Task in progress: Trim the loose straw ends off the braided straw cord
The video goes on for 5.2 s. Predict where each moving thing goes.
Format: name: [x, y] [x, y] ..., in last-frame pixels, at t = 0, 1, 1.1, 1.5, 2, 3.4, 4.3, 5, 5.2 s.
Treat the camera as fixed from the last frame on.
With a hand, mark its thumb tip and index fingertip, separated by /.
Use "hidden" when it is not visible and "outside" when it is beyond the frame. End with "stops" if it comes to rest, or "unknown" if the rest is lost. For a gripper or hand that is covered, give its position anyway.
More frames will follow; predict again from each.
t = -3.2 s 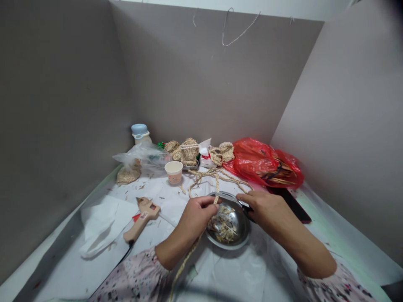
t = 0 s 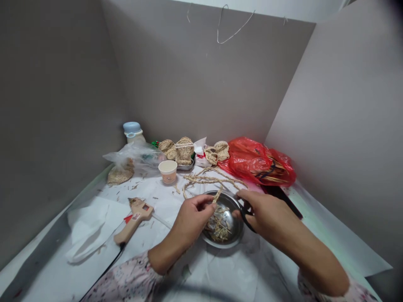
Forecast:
black-handled scissors: [239, 204] [236, 211] [236, 211] [237, 211] [236, 210] [237, 211] [236, 210] [244, 187] [239, 190]
braided straw cord: [215, 199] [213, 198] [213, 198] [214, 198] [214, 199] [213, 199] [215, 199] [225, 204] [222, 204]
left hand: [217, 205]/[218, 200] [217, 203]/[216, 198] [217, 203]/[216, 197] [217, 203]/[215, 195] [217, 204]/[218, 196] [217, 203]/[216, 197] [218, 205]/[219, 198] [226, 215]/[229, 211] [226, 212]/[224, 207]
right hand: [241, 212]/[237, 204] [251, 223]/[242, 218] [250, 222]/[242, 218] [251, 223]/[242, 217] [249, 219]/[242, 217] [252, 221]/[243, 217] [251, 221]/[243, 217] [233, 189]/[233, 184] [227, 194]/[228, 188]

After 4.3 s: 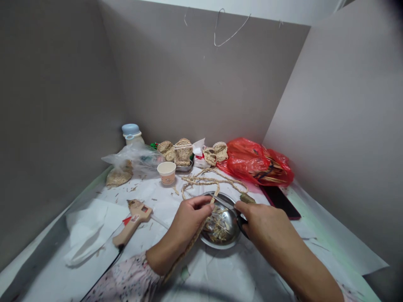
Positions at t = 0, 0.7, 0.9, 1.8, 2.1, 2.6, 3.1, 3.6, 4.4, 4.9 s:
black-handled scissors: [234, 211] [241, 188] [236, 191] [231, 201] [233, 199] [231, 201] [231, 201] [231, 200] [232, 203] [234, 204]
braided straw cord: [213, 200] [223, 205] [220, 205] [208, 198] stops
left hand: [216, 206]/[217, 199] [223, 216]/[227, 212] [223, 213]/[222, 208] [210, 200]/[209, 195] [209, 198]/[208, 194] [208, 198]/[206, 194] [210, 200]/[208, 195] [209, 198]/[207, 195] [212, 202]/[211, 195] [212, 202]/[210, 195]
right hand: [249, 222]/[241, 218] [231, 190]/[231, 185] [225, 195]/[226, 189] [238, 207]/[231, 198] [238, 204]/[234, 197] [237, 207]/[232, 199] [241, 205]/[231, 199] [243, 204]/[232, 199] [242, 209]/[234, 204] [247, 210]/[237, 206]

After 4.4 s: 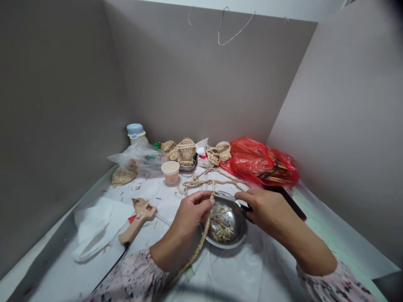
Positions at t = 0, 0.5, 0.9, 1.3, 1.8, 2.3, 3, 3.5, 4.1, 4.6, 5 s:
black-handled scissors: [237, 202] [238, 203] [239, 203] [239, 202] [239, 201] [242, 190] [241, 193] [237, 200] [239, 198] [237, 199] [236, 199]
braided straw cord: [212, 198] [212, 198] [212, 198] [213, 197] [212, 198] [221, 201] [218, 201] [214, 198] stops
left hand: [216, 201]/[215, 194] [216, 201]/[214, 194] [217, 202]/[215, 194] [218, 203]/[215, 194] [217, 201]/[215, 194] [226, 206]/[221, 203] [224, 205]/[222, 204] [219, 201]/[217, 197] [216, 200]/[221, 195] [218, 202]/[222, 197] [218, 201]/[221, 199]
right hand: [247, 208]/[239, 203] [252, 209]/[242, 205] [250, 209]/[241, 205] [250, 208]/[242, 206] [246, 208]/[240, 204] [231, 198]/[231, 191] [233, 200]/[233, 190] [244, 207]/[238, 199] [244, 202]/[238, 194] [241, 203]/[236, 196] [243, 202]/[236, 197]

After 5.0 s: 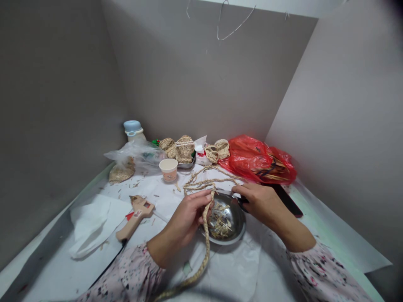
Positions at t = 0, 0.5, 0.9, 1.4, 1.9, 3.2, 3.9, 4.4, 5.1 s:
black-handled scissors: [234, 196] [233, 196] [233, 196] [234, 196] [234, 197] [235, 188] [227, 197] [228, 197] [230, 197]
braided straw cord: [211, 196] [211, 196] [211, 196] [211, 196] [211, 197] [218, 205] [209, 198] stops
left hand: [215, 198]/[218, 196] [216, 199]/[217, 200] [217, 199]/[217, 201] [217, 200]/[218, 201] [218, 200]/[216, 201] [220, 205]/[222, 212] [211, 196]/[213, 189] stops
right hand: [240, 199]/[233, 195] [241, 199]/[233, 194] [244, 200]/[233, 195] [246, 200]/[234, 195] [246, 200]/[233, 195] [224, 193]/[225, 186] [238, 207]/[225, 195] [238, 208]/[229, 201] [240, 205]/[231, 201]

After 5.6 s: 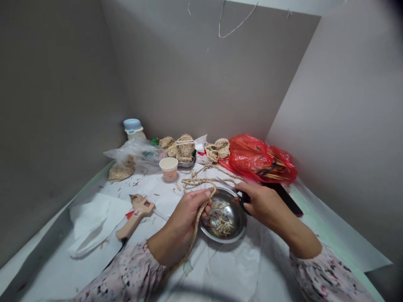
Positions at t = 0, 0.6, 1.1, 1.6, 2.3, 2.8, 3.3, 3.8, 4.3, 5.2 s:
black-handled scissors: [237, 193] [240, 205] [234, 193] [247, 182] [251, 184] [248, 184] [248, 184] [247, 184] [245, 186] [252, 185]
braided straw cord: [211, 195] [208, 192] [220, 201] [227, 195] [227, 201] [227, 200] [226, 201] [228, 199] [226, 202] [226, 196]
left hand: [216, 195]/[217, 199] [214, 195]/[214, 196] [223, 211]/[227, 204] [225, 205]/[228, 201] [218, 206]/[221, 201] [222, 205]/[222, 205] [219, 205]/[221, 205] [223, 206]/[224, 208] [225, 211]/[225, 208] [215, 208]/[219, 211]
right hand: [242, 201]/[235, 195] [257, 213]/[246, 210] [227, 201]/[224, 188] [234, 185]/[236, 180] [238, 181]/[241, 178] [238, 182]/[240, 179] [237, 184]/[240, 180] [237, 186]/[240, 181] [233, 188]/[238, 182] [238, 187]/[243, 181]

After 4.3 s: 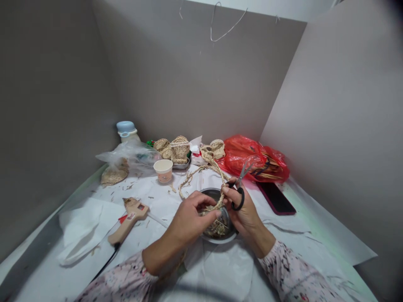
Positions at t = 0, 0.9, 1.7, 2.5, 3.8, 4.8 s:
black-handled scissors: [237, 186] [244, 185] [233, 189] [224, 198] [234, 184] [234, 185]
braided straw cord: [219, 203] [219, 197] [212, 194] [205, 192] [215, 200] [215, 197]
left hand: [218, 212]/[218, 209] [209, 210]/[212, 212] [210, 199]/[210, 200] [206, 194]/[207, 193] [213, 206]/[216, 204] [216, 205]/[212, 205]
right hand: [226, 189]/[231, 183] [231, 187]/[236, 182] [221, 191]/[226, 185] [234, 210]/[228, 203] [221, 188]/[225, 185] [221, 186]/[225, 181]

